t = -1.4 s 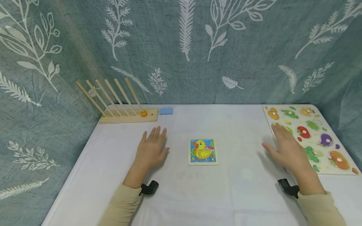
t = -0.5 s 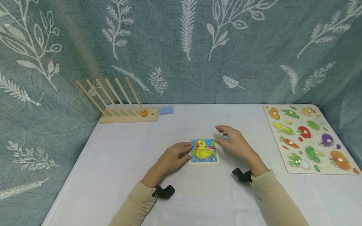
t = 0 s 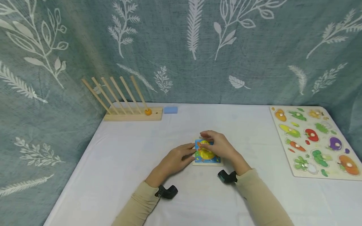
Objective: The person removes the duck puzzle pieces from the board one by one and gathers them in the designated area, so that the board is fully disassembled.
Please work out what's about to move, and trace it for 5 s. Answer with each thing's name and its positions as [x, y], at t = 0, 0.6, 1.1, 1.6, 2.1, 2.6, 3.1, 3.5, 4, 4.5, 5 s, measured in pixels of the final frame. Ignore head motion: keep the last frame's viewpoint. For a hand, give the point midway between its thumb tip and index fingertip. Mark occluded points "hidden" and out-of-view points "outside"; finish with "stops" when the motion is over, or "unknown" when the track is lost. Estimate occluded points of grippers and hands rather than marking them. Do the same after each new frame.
blue puzzle piece with orange duck beak: [199, 144] [199, 143] [199, 143] [200, 142] [201, 141] [205, 138] [227, 134] [234, 133] stops
right hand: [193, 138] [191, 141] [191, 142] [193, 139] [194, 138] [198, 134] [220, 129] [227, 129] [225, 129] [226, 128] [221, 127]

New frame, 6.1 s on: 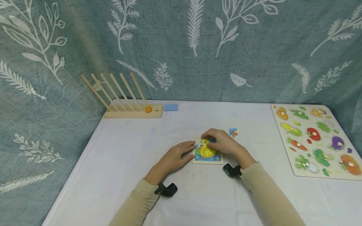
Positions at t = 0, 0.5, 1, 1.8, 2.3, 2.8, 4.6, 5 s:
yellow duck head puzzle piece: [206, 142] [206, 142] [205, 142] [205, 142] [205, 142] [205, 142] [216, 132] [236, 130]
right hand: [196, 140] [194, 142] [195, 142] [194, 142] [195, 142] [196, 140] [210, 128] [229, 126]

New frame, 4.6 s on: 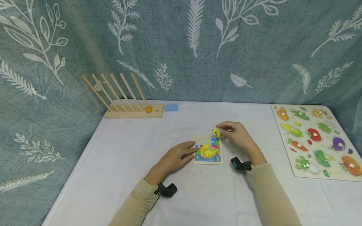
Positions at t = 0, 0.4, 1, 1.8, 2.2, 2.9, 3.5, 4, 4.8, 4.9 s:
yellow duck head puzzle piece: [216, 132] [236, 130] [247, 133] stops
right hand: [210, 129] [229, 126] [239, 129] [241, 125] [229, 125] [208, 138] [204, 142] stops

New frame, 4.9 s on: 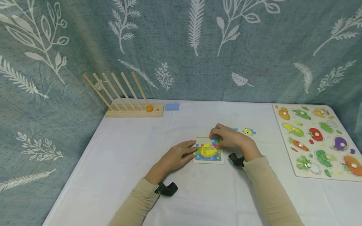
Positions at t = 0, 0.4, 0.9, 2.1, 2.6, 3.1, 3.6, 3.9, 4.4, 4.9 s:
blue and green corner puzzle piece: [216, 141] [216, 141] [216, 141] [216, 141] [217, 142] [218, 142] [219, 142] [222, 137] [236, 129] [262, 130]
right hand: [205, 143] [205, 143] [205, 143] [207, 141] [208, 142] [210, 142] [211, 142] [214, 138] [228, 128] [251, 129]

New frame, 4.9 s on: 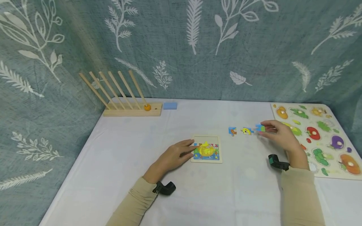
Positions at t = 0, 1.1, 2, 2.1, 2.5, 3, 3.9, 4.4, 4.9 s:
right hand: [249, 128] [245, 127] [212, 136] [207, 139] [196, 144] [191, 147] stops

